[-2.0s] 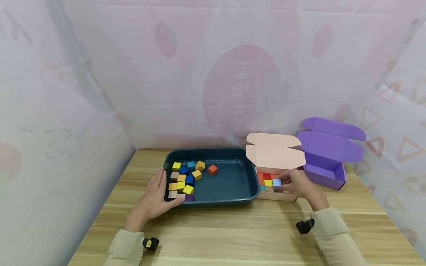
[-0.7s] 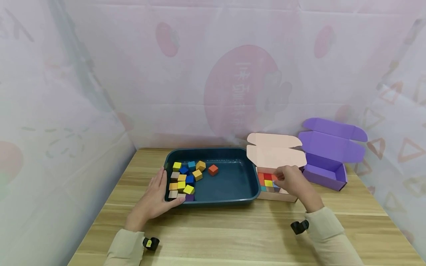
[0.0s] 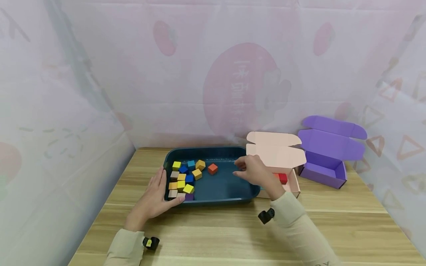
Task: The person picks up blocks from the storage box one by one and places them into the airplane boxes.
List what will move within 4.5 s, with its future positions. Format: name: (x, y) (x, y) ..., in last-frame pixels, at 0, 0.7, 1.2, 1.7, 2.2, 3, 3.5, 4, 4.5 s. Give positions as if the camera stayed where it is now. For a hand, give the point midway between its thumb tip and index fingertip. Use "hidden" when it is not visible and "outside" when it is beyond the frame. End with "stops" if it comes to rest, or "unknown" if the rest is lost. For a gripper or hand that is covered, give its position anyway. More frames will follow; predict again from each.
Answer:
red-orange block: (213, 168) (213, 168) (213, 168) (213, 168) (219, 166) (239, 171) (265, 171) (277, 178) (281, 184)
right hand: (228, 169) (211, 169) (207, 169) (208, 169) (215, 167) (235, 172) (260, 172) (274, 178) (277, 185)

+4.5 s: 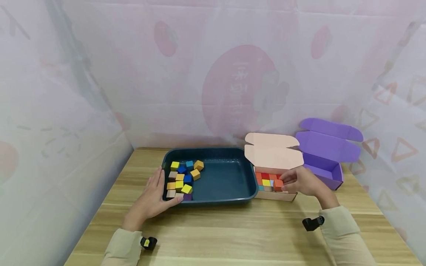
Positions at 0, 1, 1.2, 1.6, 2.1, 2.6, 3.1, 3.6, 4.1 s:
right hand: (274, 185) (276, 189) (276, 189) (278, 189) (279, 187) (273, 189) (244, 174) (208, 185) (190, 188)

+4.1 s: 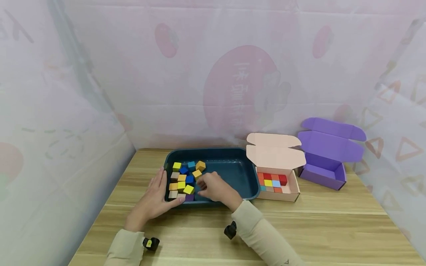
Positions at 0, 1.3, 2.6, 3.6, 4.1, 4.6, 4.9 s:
yellow block: (188, 190) (188, 190) (218, 180) (251, 180) (270, 180) (284, 178) (286, 181)
right hand: (192, 189) (184, 191) (212, 181) (246, 180) (265, 180) (278, 180) (281, 184)

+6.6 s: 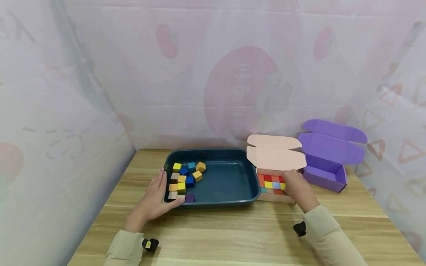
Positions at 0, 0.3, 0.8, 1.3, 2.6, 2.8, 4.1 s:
dark purple block: (190, 198) (190, 198) (190, 198) (190, 198) (189, 198) (190, 197) (229, 186)
right hand: (277, 184) (268, 179) (230, 179) (205, 188) (184, 198) (185, 197) (222, 186)

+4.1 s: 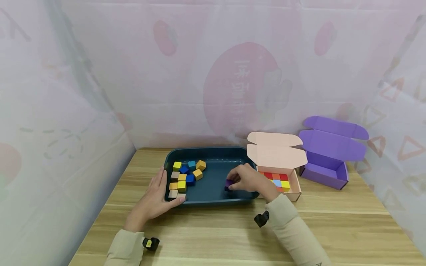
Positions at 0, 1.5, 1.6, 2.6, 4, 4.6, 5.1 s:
dark purple block: (229, 185) (288, 184) (288, 185) (286, 190) (277, 162) stops
pink cardboard mailer box: (277, 169) (277, 169) (277, 169) (277, 169) (277, 169) (275, 164) (272, 153)
right hand: (222, 185) (281, 185) (282, 186) (285, 189) (280, 187) (275, 181) (273, 169)

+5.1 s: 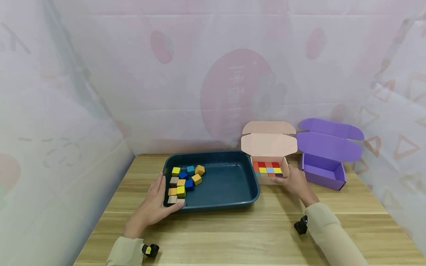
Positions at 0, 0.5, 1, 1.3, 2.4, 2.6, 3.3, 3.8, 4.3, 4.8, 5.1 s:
pink cardboard mailer box: (270, 156) (267, 149) stops
purple cardboard mailer box: (326, 157) (326, 157) (326, 157) (326, 157) (326, 157) (326, 157) (326, 162) (327, 173) (310, 174) (295, 175) (295, 174)
right hand: (271, 171) (266, 164) (279, 160) (305, 157) (336, 177) (335, 177) (335, 185) (338, 198) (323, 199) (308, 196) (309, 185)

